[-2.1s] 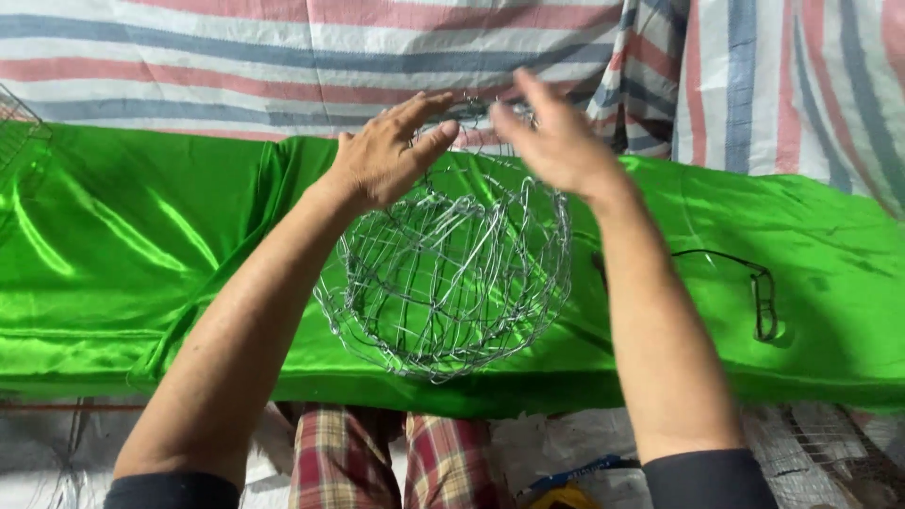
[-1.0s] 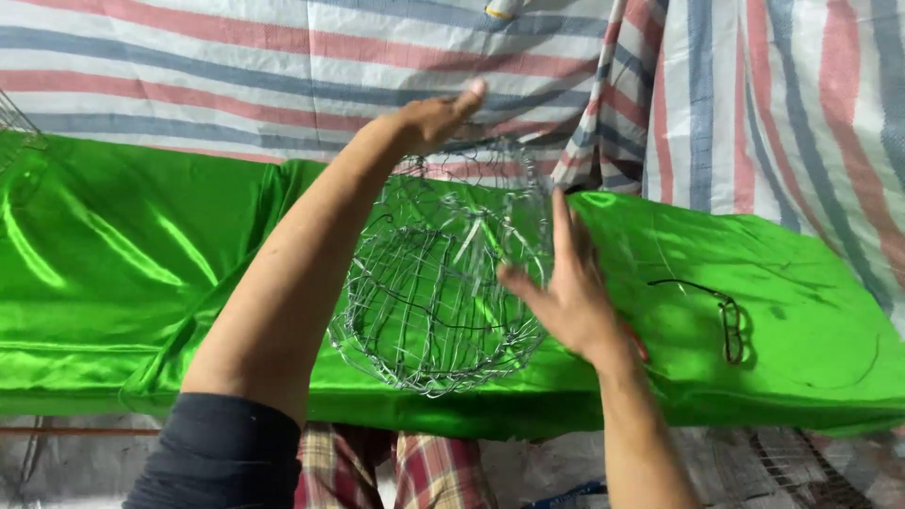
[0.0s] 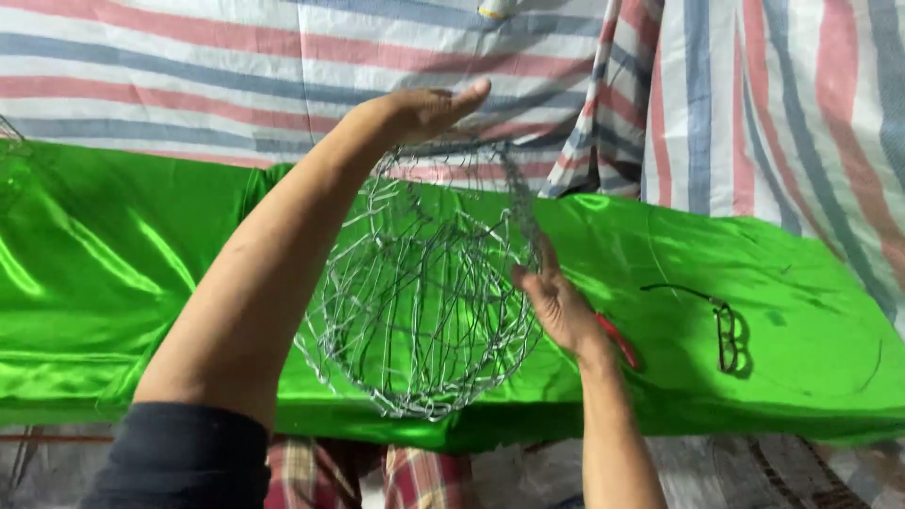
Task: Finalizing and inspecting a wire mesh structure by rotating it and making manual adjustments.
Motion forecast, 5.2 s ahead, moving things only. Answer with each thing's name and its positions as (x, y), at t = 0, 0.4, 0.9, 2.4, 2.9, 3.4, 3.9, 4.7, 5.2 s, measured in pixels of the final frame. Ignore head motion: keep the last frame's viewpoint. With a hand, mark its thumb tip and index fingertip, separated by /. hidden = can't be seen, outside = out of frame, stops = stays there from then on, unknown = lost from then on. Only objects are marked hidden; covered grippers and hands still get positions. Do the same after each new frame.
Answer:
silver wire mesh basket: (421, 277) (437, 260) (421, 236) (421, 236) (413, 242) (406, 245) (422, 268) (423, 272) (447, 259)
left hand: (481, 85)/(475, 103) (495, 109)/(445, 84) (256, 145)/(269, 144) (362, 406)/(356, 358) (290, 279)/(280, 245) (296, 135)/(290, 77) (493, 94)/(486, 109) (487, 64)/(475, 82) (513, 94)/(460, 73)
right hand: (530, 278)/(534, 216) (524, 249)/(548, 211) (575, 264)/(558, 249) (542, 341)/(550, 331) (379, 218)/(415, 180) (577, 280)/(572, 247) (491, 369)/(507, 324) (502, 367)/(513, 320) (508, 344)/(519, 312)

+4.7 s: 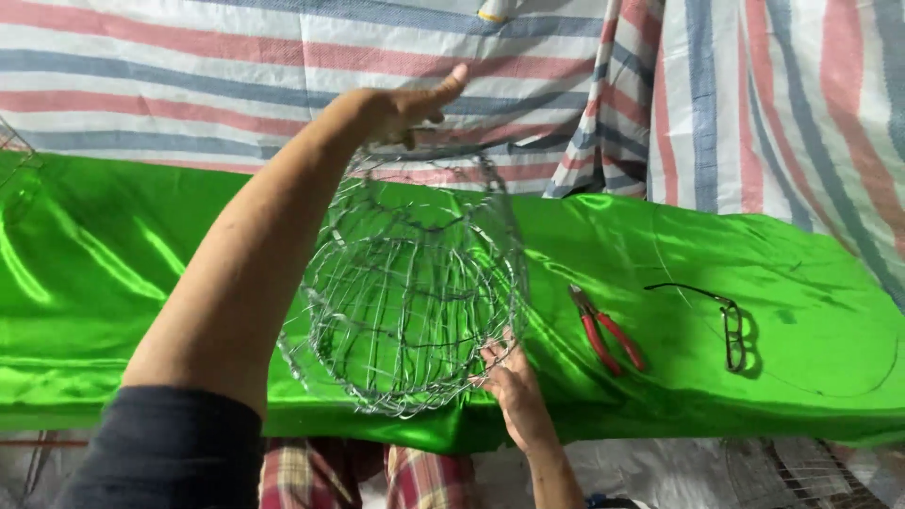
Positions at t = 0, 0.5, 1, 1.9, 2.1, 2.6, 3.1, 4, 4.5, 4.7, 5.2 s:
silver wire mesh basket: (407, 280) (431, 267) (403, 240) (390, 248) (390, 247) (388, 241) (391, 242) (392, 235) (393, 237) (399, 235) (402, 230)
left hand: (461, 75)/(458, 93) (491, 104)/(443, 85) (327, 345)/(302, 328) (349, 374)/(282, 321) (327, 355)/(283, 330) (358, 367)/(284, 330) (360, 364)/(284, 330) (353, 358)/(321, 340) (307, 337)/(319, 305) (319, 337)/(329, 310) (330, 327)/(329, 323)
right hand: (492, 374)/(504, 327) (496, 351)/(509, 319) (506, 379)/(525, 356) (429, 376)/(469, 340) (429, 378)/(471, 341) (430, 374)/(468, 341) (428, 372)/(467, 340) (432, 362)/(468, 338) (435, 360)/(468, 335) stops

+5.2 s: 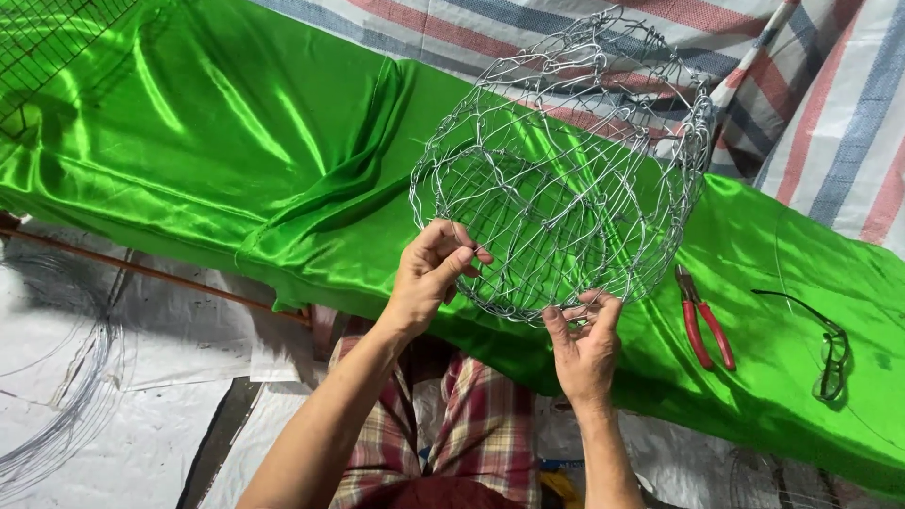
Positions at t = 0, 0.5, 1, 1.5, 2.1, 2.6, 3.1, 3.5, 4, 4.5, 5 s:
silver wire mesh basket: (563, 171) (564, 177) (567, 173) (566, 171) (557, 172) (561, 176) (558, 176) (547, 182) (548, 177) (566, 180) (533, 221)
left hand: (469, 246)/(466, 243) (424, 192)/(439, 190) (458, 196)/(470, 192) (458, 188)/(463, 186) (469, 280)/(452, 269) (508, 306)/(494, 282) (516, 322)/(489, 285) (393, 136)/(395, 116) (432, 102)/(446, 109) (439, 209)/(426, 180) (368, 170)/(340, 143)
right hand: (549, 307)/(584, 297) (548, 306)/(581, 296) (548, 306)/(581, 298) (544, 305)/(579, 298) (551, 305)/(578, 293) (528, 308)/(579, 294) (524, 308)/(579, 295) (674, 298)/(678, 285) (659, 277)/(643, 255) (723, 214)/(687, 185) (675, 251)/(659, 209)

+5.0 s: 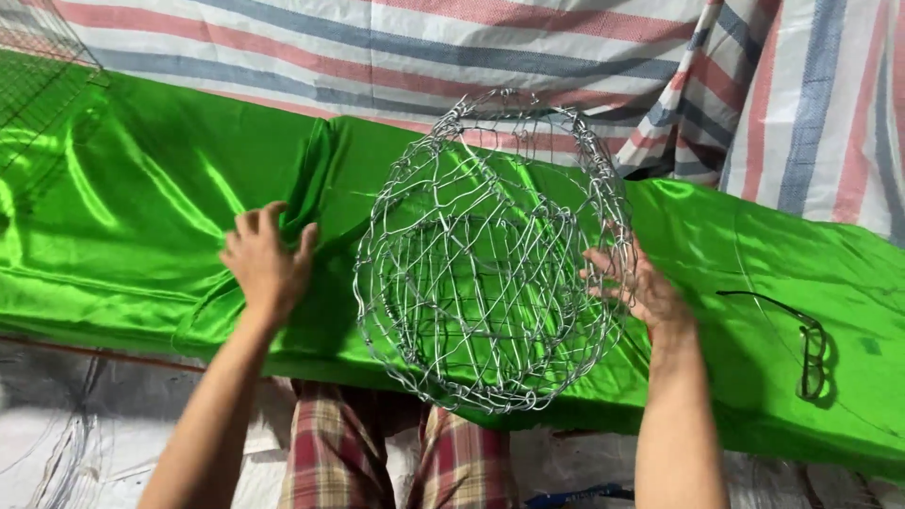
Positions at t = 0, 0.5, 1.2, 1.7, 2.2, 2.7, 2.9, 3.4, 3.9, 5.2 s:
silver wire mesh basket: (493, 254) (499, 256) (478, 245) (485, 243) (484, 245) (470, 250) (484, 260) (500, 275) stops
left hand: (316, 229)/(283, 206) (243, 208)/(230, 206) (324, 200)/(336, 176) (360, 324)/(378, 301) (354, 311)/(363, 298) (483, 34)/(498, 40) (528, 105)/(538, 92) (549, 163)/(533, 114) (549, 164)/(508, 111) (555, 162)/(499, 118)
right hand: (639, 271)/(621, 226) (639, 264)/(612, 221) (642, 253)/(628, 220) (611, 290)/(614, 257) (622, 312)/(625, 281) (617, 314)/(617, 270) (622, 324)/(625, 275) (710, 220)/(723, 151) (534, 152)/(532, 113) (541, 133)/(530, 120)

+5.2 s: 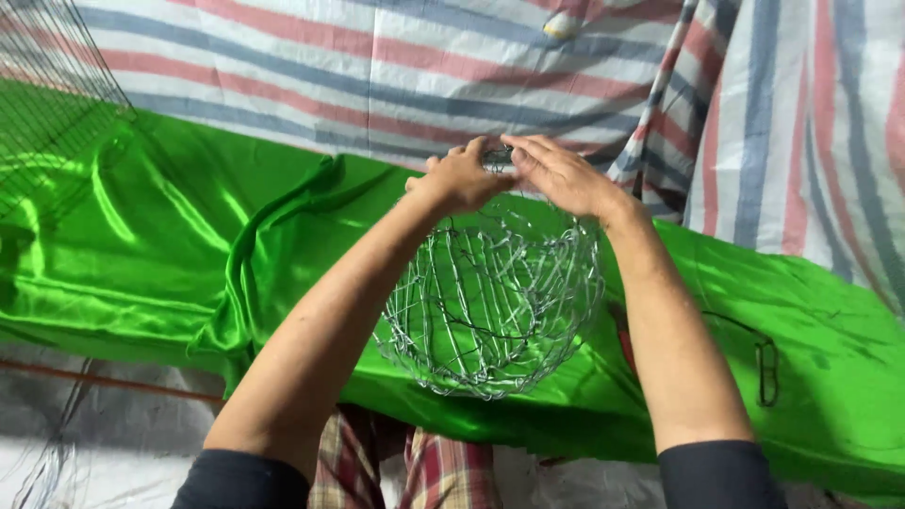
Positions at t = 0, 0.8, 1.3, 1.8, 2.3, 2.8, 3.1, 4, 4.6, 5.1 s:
silver wire mesh basket: (489, 271) (474, 261) (472, 239) (469, 249) (471, 243) (473, 240) (478, 256) (478, 261) (492, 274) (474, 265)
left hand: (529, 177)/(480, 143) (357, 201)/(374, 211) (416, 382)/(385, 338) (428, 384)/(425, 379) (429, 381)/(421, 376) (427, 378)/(425, 345) (376, 325)/(374, 292) (404, 341)/(396, 330) (384, 371)/(388, 350) (366, 288)/(381, 295)
right hand: (517, 152)/(507, 144) (606, 292)/(586, 275) (558, 373)/(559, 364) (478, 386)/(485, 390) (491, 383)/(488, 383) (521, 373)/(514, 361) (543, 376)/(554, 353) (532, 350)/(525, 350) (611, 312)/(590, 307) (463, 401)/(478, 377)

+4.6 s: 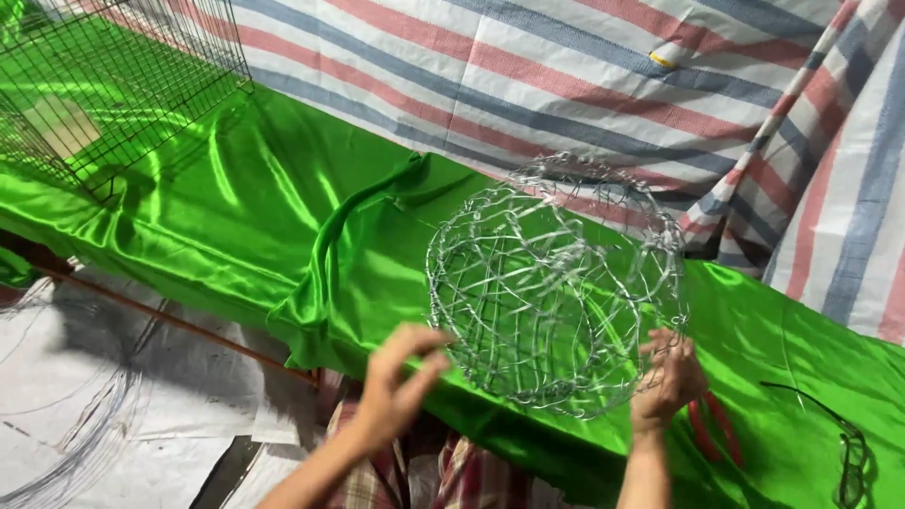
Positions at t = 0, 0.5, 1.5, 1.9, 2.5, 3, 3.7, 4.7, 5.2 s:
silver wire mesh basket: (557, 287) (551, 274) (550, 272) (543, 277) (560, 267) (570, 267) (564, 266) (558, 285) (557, 267)
left hand: (446, 360)/(454, 340) (438, 276)/(448, 286) (421, 266)/(441, 278) (419, 200)/(449, 196) (474, 333)/(463, 285) (464, 348)/(467, 321) (472, 365)/(450, 329) (479, 259)/(484, 218) (453, 204)/(456, 197)
right hand: (678, 351)/(654, 341) (514, 407)/(533, 386) (508, 414)/(528, 397) (670, 368)/(654, 335) (663, 266)/(642, 259) (482, 408)/(515, 372) (487, 371)/(496, 369) (628, 394)/(634, 388) (670, 342)/(666, 313)

